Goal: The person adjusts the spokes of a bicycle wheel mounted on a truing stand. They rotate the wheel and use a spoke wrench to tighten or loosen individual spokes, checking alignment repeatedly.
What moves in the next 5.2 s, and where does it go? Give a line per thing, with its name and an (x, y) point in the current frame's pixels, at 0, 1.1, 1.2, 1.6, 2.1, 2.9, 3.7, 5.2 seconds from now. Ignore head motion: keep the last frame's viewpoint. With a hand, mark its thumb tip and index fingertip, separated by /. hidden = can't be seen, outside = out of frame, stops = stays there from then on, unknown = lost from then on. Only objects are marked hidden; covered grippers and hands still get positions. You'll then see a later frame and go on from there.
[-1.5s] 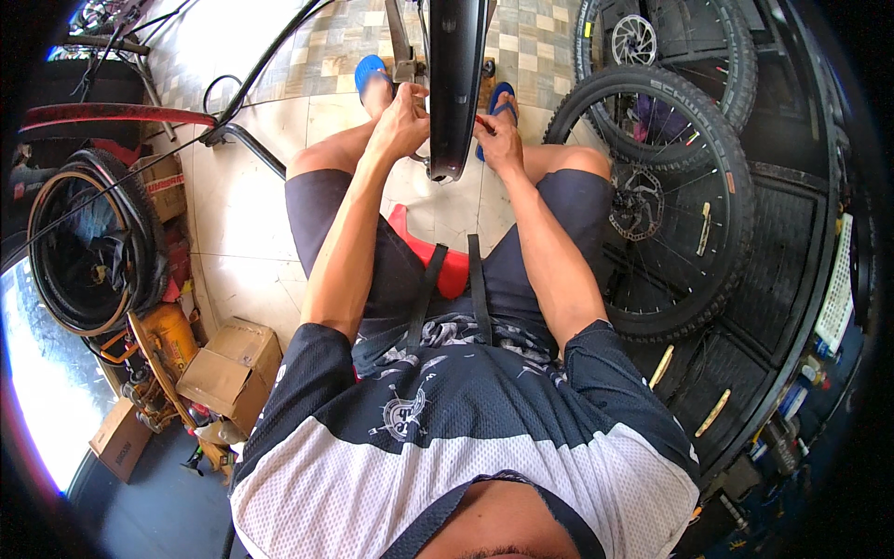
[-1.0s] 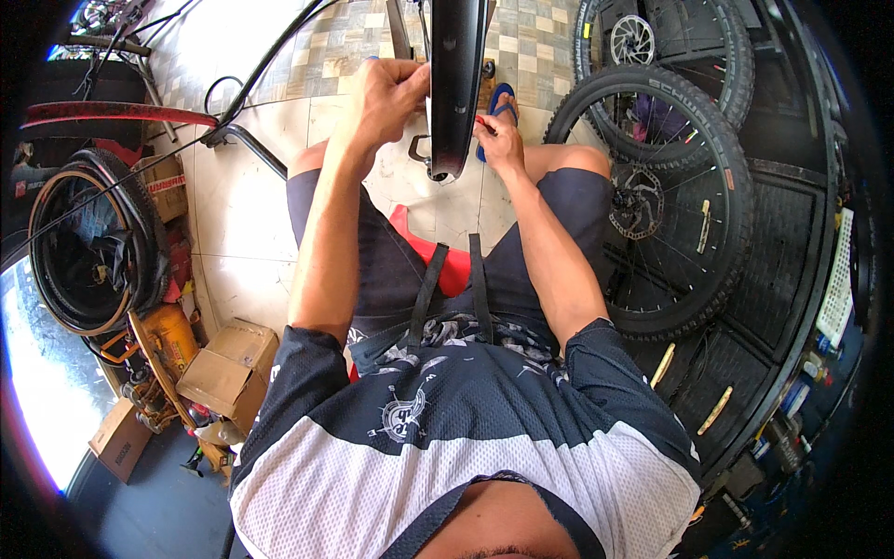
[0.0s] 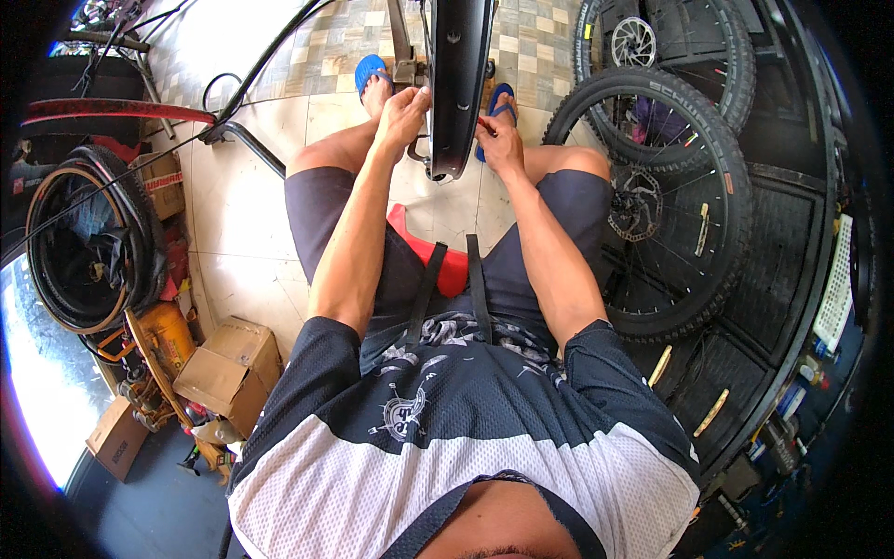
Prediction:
black tireless bicycle wheel: (455, 84) (455, 84) (454, 84) (455, 86) (457, 85) (458, 85) (463, 88) (466, 107)
left hand: (423, 86)/(430, 105) (432, 38)/(438, 51) (430, 25)/(436, 35) (422, 6)/(426, 13) (431, 90)/(430, 99) (434, 92)/(426, 90) (430, 90)/(429, 96) (433, 115)/(437, 113)
right hand: (470, 123)/(474, 122) (471, 124)/(474, 122) (472, 124)/(475, 122) (472, 124)/(475, 122) (472, 125)/(476, 124) (473, 125)/(476, 122) (469, 127)/(474, 126) (452, 126)/(454, 132)

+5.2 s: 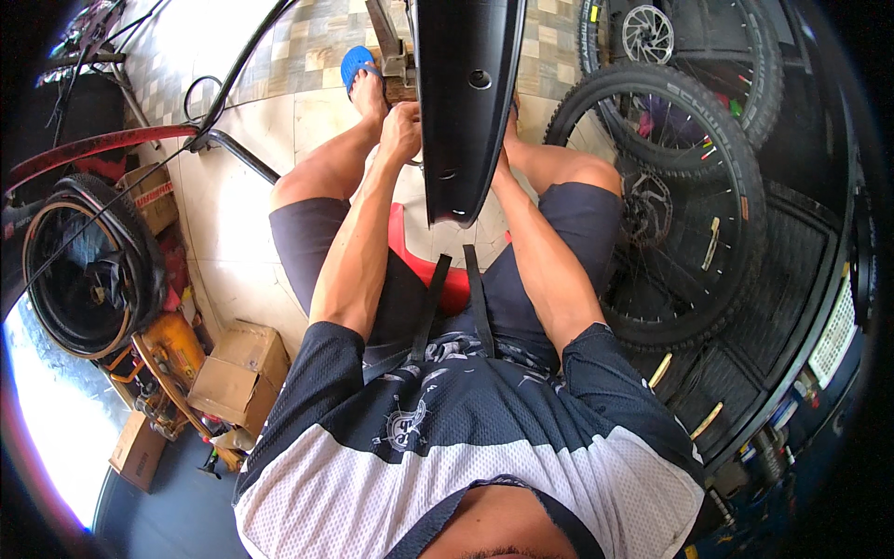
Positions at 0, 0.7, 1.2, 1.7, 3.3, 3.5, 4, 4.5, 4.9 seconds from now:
black tireless bicycle wheel: (464, 105) (481, 105) (496, 104) (485, 107) (451, 89) (452, 87) (453, 100) (454, 118) (455, 109)
red spoke wrench: hidden (439, 119) (443, 130) (438, 128) (505, 128) (496, 118) stops
left hand: (428, 116)/(432, 112) (439, 116)/(438, 112) (444, 127)/(431, 128) (450, 126)/(429, 128) (434, 107)/(425, 92) (430, 115)/(421, 100) (430, 115)/(427, 125) (433, 71)/(424, 85) (435, 99)/(427, 121)
right hand: (449, 128)/(451, 132) (440, 135)/(450, 136) (448, 135)/(444, 132) (449, 135)/(441, 130) (510, 134)/(513, 124) (499, 130)/(503, 122) (497, 127)/(500, 119) unknown

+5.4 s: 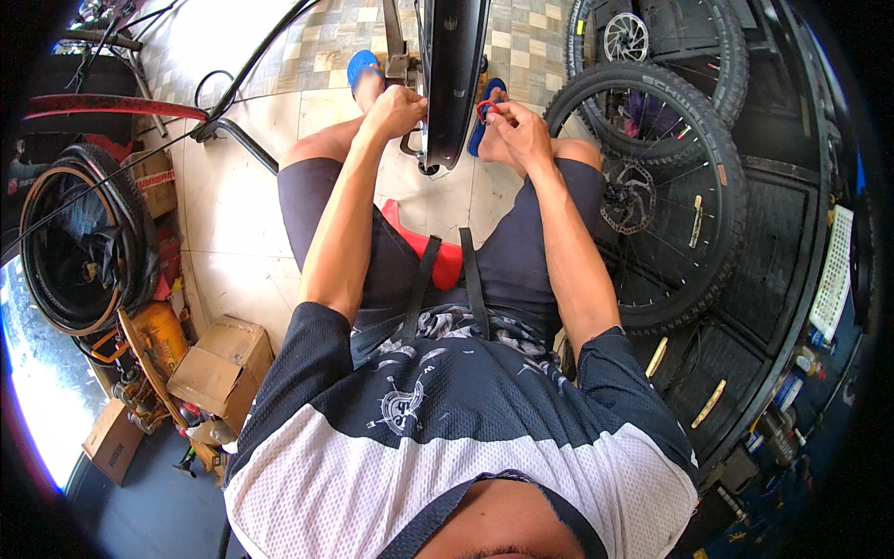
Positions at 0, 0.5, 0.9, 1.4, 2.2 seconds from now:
left hand: (429, 98)/(423, 104) (425, 104)/(425, 106) (421, 106)/(426, 107) (420, 87)/(422, 95) (429, 89)/(436, 87)

